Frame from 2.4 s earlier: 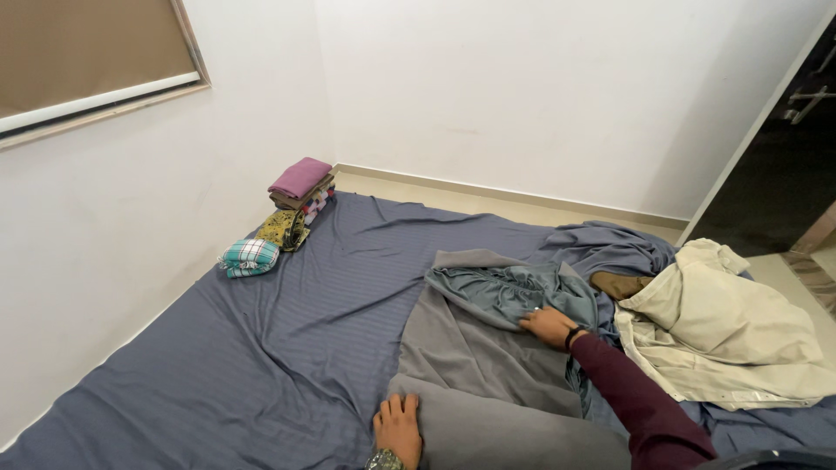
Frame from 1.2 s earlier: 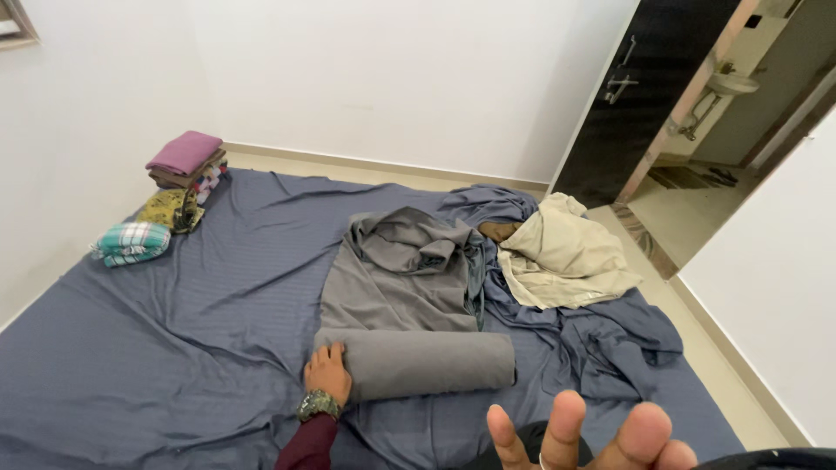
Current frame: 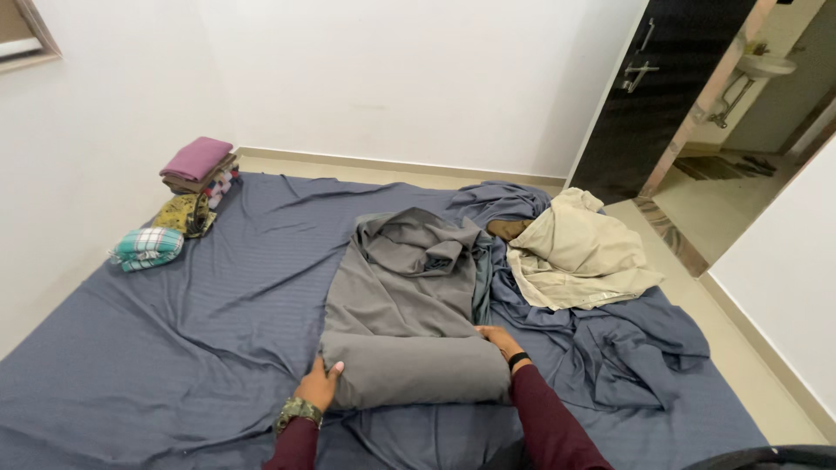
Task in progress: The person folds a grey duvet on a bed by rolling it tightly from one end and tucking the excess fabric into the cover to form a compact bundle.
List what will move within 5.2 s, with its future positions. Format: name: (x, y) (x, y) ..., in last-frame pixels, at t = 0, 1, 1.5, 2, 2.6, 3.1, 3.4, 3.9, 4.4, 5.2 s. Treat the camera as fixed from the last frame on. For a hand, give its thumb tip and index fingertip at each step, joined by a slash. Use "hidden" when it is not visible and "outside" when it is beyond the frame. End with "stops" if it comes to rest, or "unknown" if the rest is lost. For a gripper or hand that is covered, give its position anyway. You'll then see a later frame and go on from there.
grey duvet: (411, 324) (412, 324) (408, 334) (418, 337) (420, 330) (423, 317) (417, 320) (415, 333) (418, 344) (420, 341)
left hand: (342, 364)/(321, 357) (341, 364)/(324, 361) (338, 371)/(321, 368) (338, 371)/(322, 367) (344, 362)/(326, 367) (334, 351)/(316, 338) (340, 356)/(331, 355) (341, 361)/(329, 371) (341, 361)/(320, 379) (346, 370)/(321, 378)
right hand: (468, 317)/(459, 321) (476, 264)/(479, 261) (418, 315)/(412, 285) (494, 360)/(510, 345) (485, 358)/(490, 372) (510, 340)/(538, 325) (475, 365)/(489, 341) (485, 353)/(497, 353) (492, 351)/(506, 346) (493, 357)/(498, 349)

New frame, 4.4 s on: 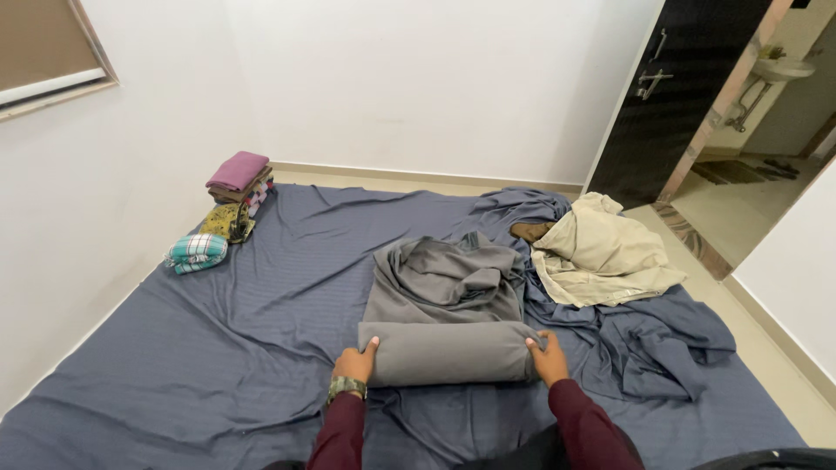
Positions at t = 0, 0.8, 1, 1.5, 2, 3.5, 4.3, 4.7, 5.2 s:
left hand: (378, 334)/(358, 351) (382, 342)/(359, 350) (381, 343)/(359, 352) (377, 338)/(356, 348) (376, 340)/(356, 349) (376, 336)/(363, 342) (361, 322)/(369, 327) (355, 323)/(361, 335) (356, 323)/(361, 335)
right hand: (520, 325)/(533, 321) (521, 330)/(525, 324) (524, 328)/(528, 315) (473, 261)/(458, 245) (442, 285)/(437, 273) (532, 319)/(531, 334) (522, 327)/(507, 339) (544, 328)/(544, 336) (544, 330)/(539, 340)

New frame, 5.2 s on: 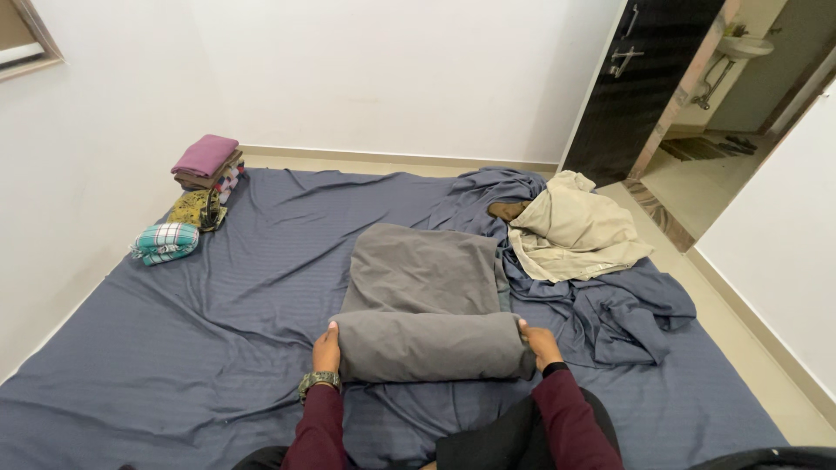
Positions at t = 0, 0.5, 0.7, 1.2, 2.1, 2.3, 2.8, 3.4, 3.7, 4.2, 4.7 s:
grey duvet: (427, 311) (430, 311) (430, 311) (425, 314) (426, 313) (426, 315) (425, 314) (424, 315) (426, 316) (437, 325) (435, 313)
left hand: (334, 315)/(340, 328) (343, 316)/(341, 329) (344, 316)/(342, 327) (343, 316)/(343, 328) (341, 315)/(338, 329) (342, 316)/(339, 329) (341, 316)/(340, 327) (340, 317)/(339, 329) (343, 317)/(339, 331) (360, 351)/(354, 332) (351, 320)/(339, 309)
right hand: (517, 314)/(512, 323) (514, 315)/(507, 320) (511, 320)/(510, 330) (505, 317)/(494, 317) (519, 334)/(510, 329) (525, 320)/(507, 330) (494, 328)/(486, 337) (483, 330)/(484, 343) (484, 329)/(478, 346) (514, 331)/(526, 321) (515, 305)/(525, 293)

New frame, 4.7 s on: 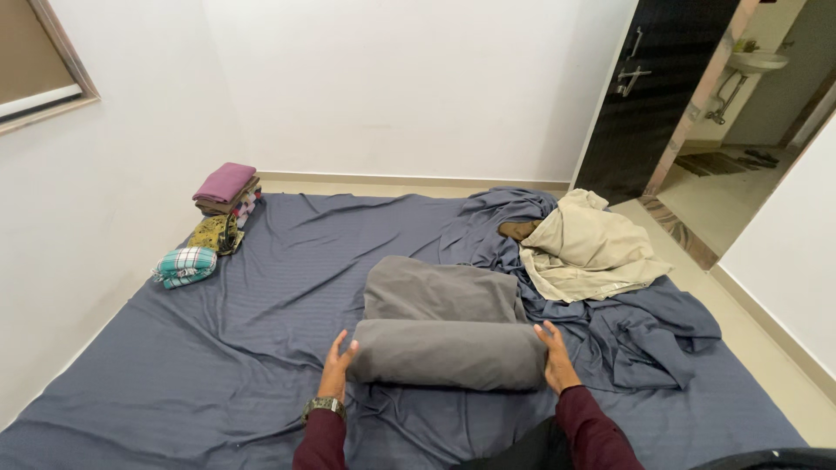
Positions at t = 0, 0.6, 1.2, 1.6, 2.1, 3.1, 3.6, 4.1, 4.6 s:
grey duvet: (447, 330) (450, 337) (446, 335) (443, 328) (445, 334) (443, 330) (439, 353) (432, 352) (428, 341)
left hand: (363, 338)/(352, 327) (378, 332)/(364, 339) (375, 343)/(351, 332) (379, 346)/(367, 349) (368, 290)/(365, 298) (368, 323)/(339, 309) (353, 322)/(356, 334) (389, 324)/(381, 296) (417, 367)/(429, 318)
right hand: (529, 322)/(539, 310) (514, 318)/(523, 315) (517, 349)/(535, 317) (508, 340)/(530, 308) (530, 296)/(538, 300) (505, 334)/(520, 321) (515, 315)/(506, 324) (515, 298)/(510, 305) (514, 326)/(513, 307)

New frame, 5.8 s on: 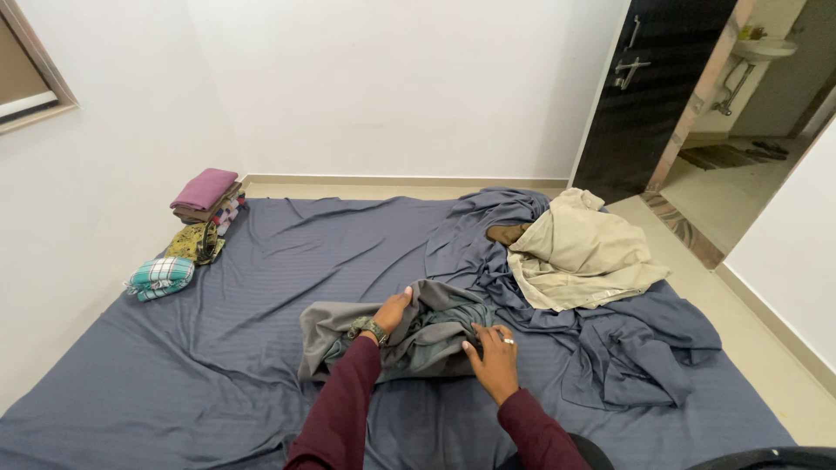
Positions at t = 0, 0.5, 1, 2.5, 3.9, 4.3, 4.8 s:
grey duvet: (405, 337) (406, 343) (406, 349) (401, 355) (418, 355) (410, 357) (413, 349)
left hand: (412, 286)/(416, 296) (399, 278)/(403, 293) (408, 280)/(408, 301) (441, 339)/(439, 348) (423, 379)/(432, 323) (441, 390)/(417, 387) (430, 374)/(425, 325)
right hand: (466, 344)/(473, 324) (436, 352)/(437, 345) (434, 335)/(436, 339) (452, 317)/(442, 310) (460, 400)/(451, 390) (437, 376)/(416, 373) (445, 394)/(444, 379)

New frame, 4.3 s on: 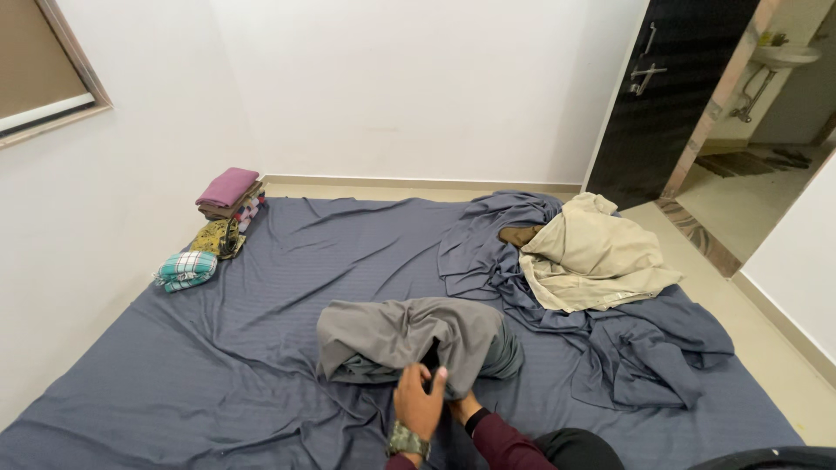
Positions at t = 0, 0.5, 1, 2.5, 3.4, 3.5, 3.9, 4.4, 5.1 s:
grey duvet: (418, 339) (420, 333) (415, 311) (406, 299) (398, 304) (397, 311) (398, 312) (399, 309) (399, 279)
left hand: (447, 370)/(424, 367) (437, 356)/(433, 310) (433, 308)/(422, 279) (431, 314)/(424, 319) (276, 284)/(278, 268) (270, 296)/(278, 288) (319, 301)/(320, 312) (313, 300)/(326, 313) (310, 287)/(300, 282)
right hand: (443, 359)/(423, 355) (450, 377)/(450, 363) (489, 335)/(500, 331) (441, 326)/(447, 327) (450, 326)/(457, 317) (448, 327)/(455, 318) (448, 349)/(456, 348) (457, 321)/(458, 325) (442, 308)/(459, 270)

